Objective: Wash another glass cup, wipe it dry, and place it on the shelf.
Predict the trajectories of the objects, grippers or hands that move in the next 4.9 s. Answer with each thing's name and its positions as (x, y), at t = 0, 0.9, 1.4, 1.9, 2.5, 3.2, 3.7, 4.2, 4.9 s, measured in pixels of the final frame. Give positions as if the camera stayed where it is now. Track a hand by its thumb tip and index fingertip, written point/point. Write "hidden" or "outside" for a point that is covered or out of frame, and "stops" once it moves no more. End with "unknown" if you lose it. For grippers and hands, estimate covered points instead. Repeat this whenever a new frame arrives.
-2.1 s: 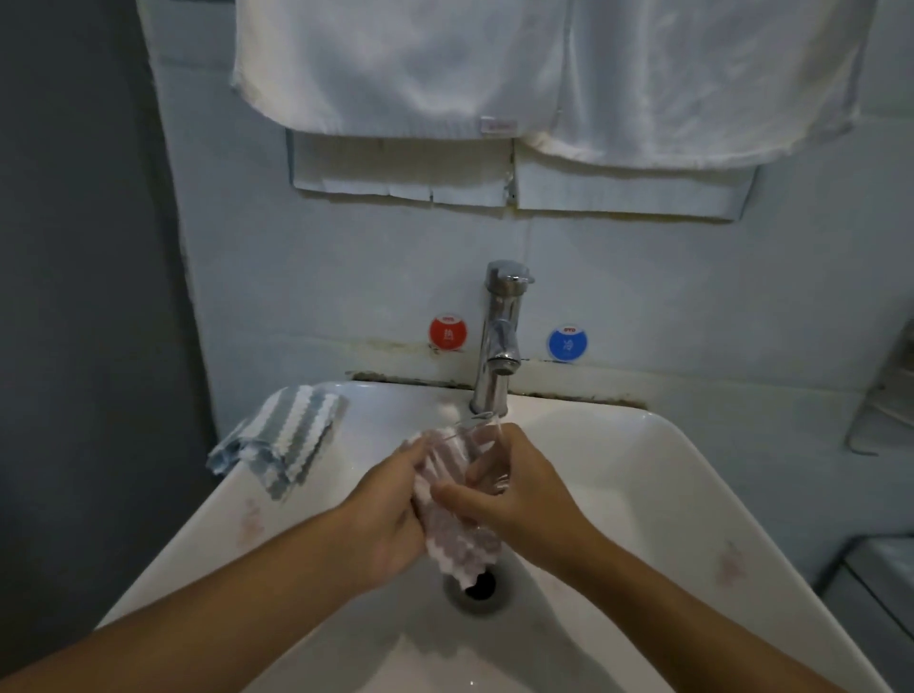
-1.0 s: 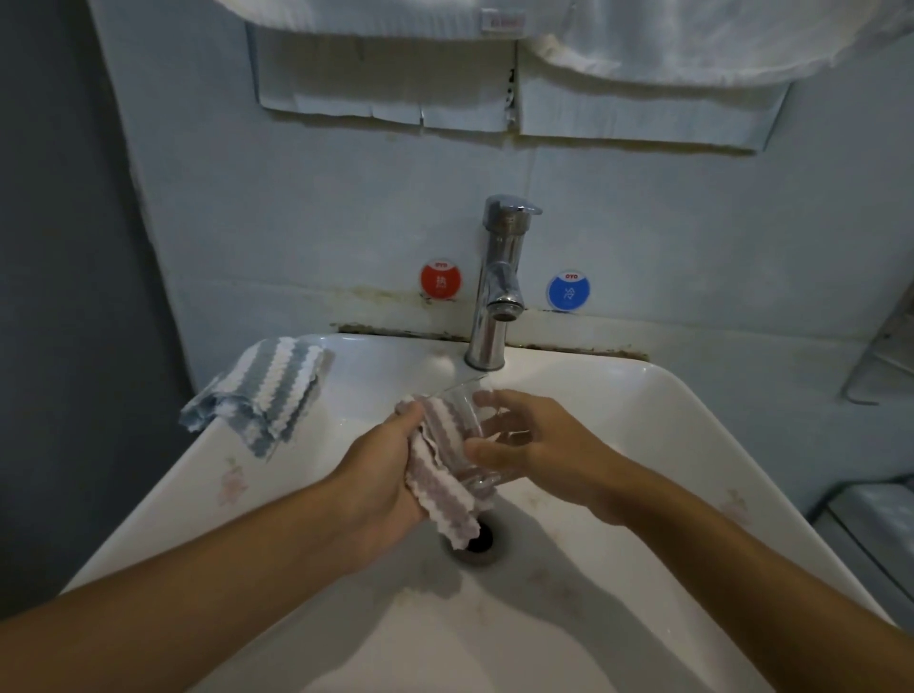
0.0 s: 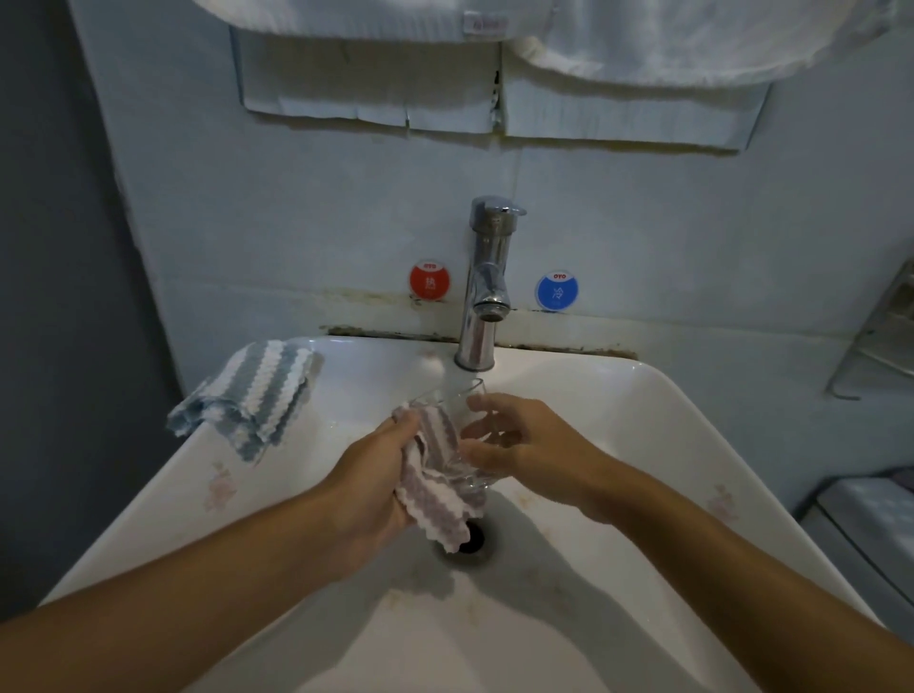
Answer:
clear drinking glass: (451, 433) (461, 447) (468, 416) (469, 396) (474, 421) (460, 471) (457, 459) (452, 451) (439, 439)
pink and white striped cloth: (436, 480) (441, 493) (447, 474) (438, 489) (407, 389) (450, 483) (438, 462) (433, 455) (419, 443)
left hand: (410, 406)/(457, 417) (424, 412)/(471, 420) (419, 409)/(469, 419) (422, 427)/(468, 437) (402, 348)/(410, 364) (473, 432)/(471, 483) (437, 405)/(448, 439) (434, 389)/(443, 440) (410, 373)/(440, 424)
right hand: (455, 448)/(460, 404) (441, 462)/(457, 406) (433, 444)/(470, 371) (431, 441)/(464, 359) (447, 469)/(462, 390) (440, 521)/(428, 444) (462, 407)/(439, 450) (461, 400)/(437, 447) (450, 421)/(435, 415)

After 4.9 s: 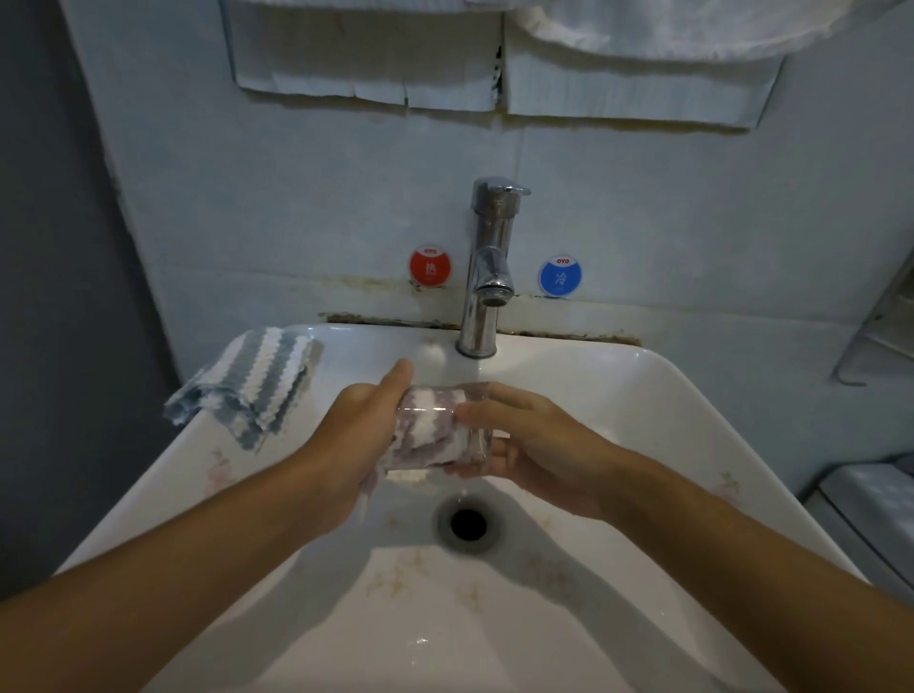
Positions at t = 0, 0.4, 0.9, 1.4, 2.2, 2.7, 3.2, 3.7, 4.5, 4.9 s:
clear drinking glass: (441, 426) (443, 427) (453, 438) (498, 397) (466, 412) (448, 403) (467, 410) (480, 481) (529, 432) (709, 368)
pink and white striped cloth: (421, 430) (421, 431) (429, 442) (363, 408) (181, 492) (198, 512) (150, 510) stops
left hand: (411, 360)/(442, 411) (402, 348)/(450, 406) (423, 364)/(448, 421) (350, 342)/(365, 368) (161, 427)/(128, 456) (188, 407)/(179, 409) (429, 416)/(452, 429) (431, 471)/(456, 446) (422, 437)/(421, 431) (572, 390)/(589, 367)
right hand: (452, 407)/(437, 402) (461, 394)/(440, 411) (453, 398)/(439, 435) (505, 368)/(484, 410) (469, 376)/(451, 419) (464, 362)/(439, 416) (474, 407)/(446, 438) (445, 517)/(476, 440) (468, 481)/(535, 408) (648, 395)/(700, 343)

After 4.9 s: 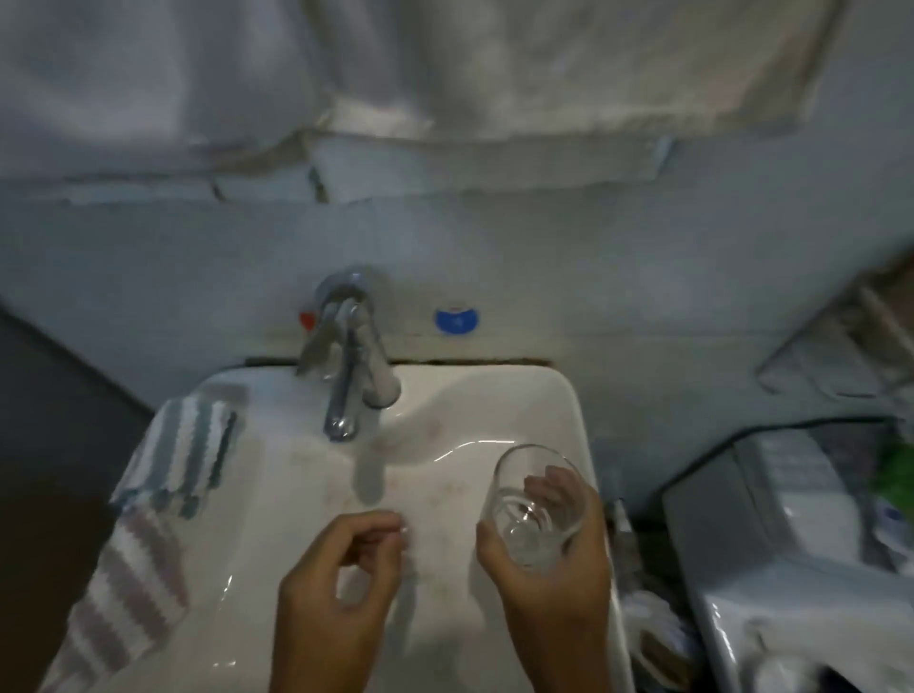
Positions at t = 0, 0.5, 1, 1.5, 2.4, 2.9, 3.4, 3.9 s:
clear drinking glass: (533, 506) outside outside outside outside outside outside outside
left hand: (397, 547)/(406, 537) outside outside outside outside outside outside outside
right hand: (470, 538)/(538, 470) outside outside outside outside outside outside outside

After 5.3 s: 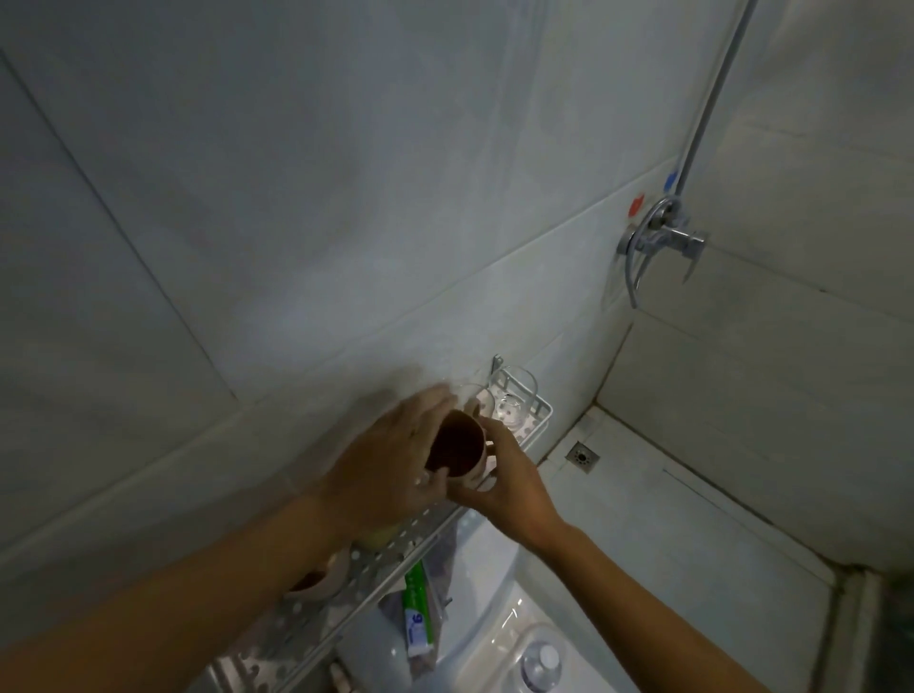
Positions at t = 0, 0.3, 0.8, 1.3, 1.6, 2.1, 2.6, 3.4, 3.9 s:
clear drinking glass: (514, 396) (514, 396) (514, 396) (514, 396) (514, 396) (514, 396) (502, 391) (495, 397) (495, 397)
brown mug: (457, 449) (447, 457) (445, 444) (440, 445) (434, 442) stops
yellow mug: (374, 517) (374, 517) (370, 506) (370, 504) (369, 505) (363, 497) stops
left hand: (451, 469)/(456, 397) (476, 474)/(444, 415) (418, 487)/(400, 414) (397, 515)/(419, 497) (390, 535)/(414, 489) (389, 538)/(398, 489) (218, 630)/(164, 586) (284, 640)/(170, 616) (284, 654)/(181, 633)
right hand: (439, 486)/(465, 420) (429, 505)/(462, 440) (486, 447)/(483, 459) (471, 457)/(472, 466) (462, 459)/(462, 467) (516, 423)/(531, 412) (499, 407)/(522, 392) (330, 582)/(351, 558) (393, 531)/(405, 539)

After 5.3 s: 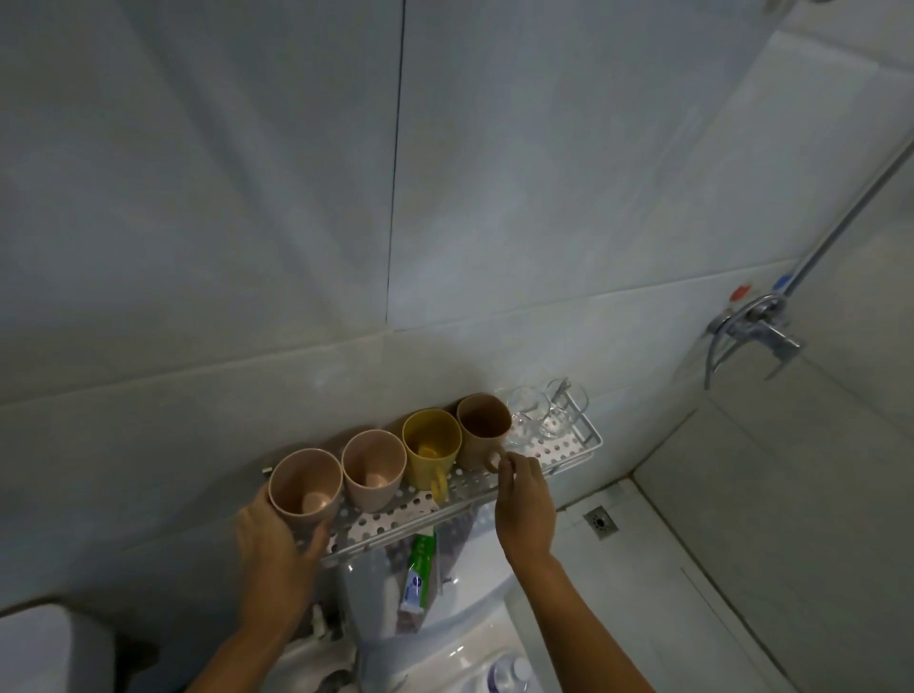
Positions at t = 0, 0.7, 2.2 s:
right hand: (500, 466)/(504, 459) (552, 423)/(575, 417) (456, 492)/(466, 482)

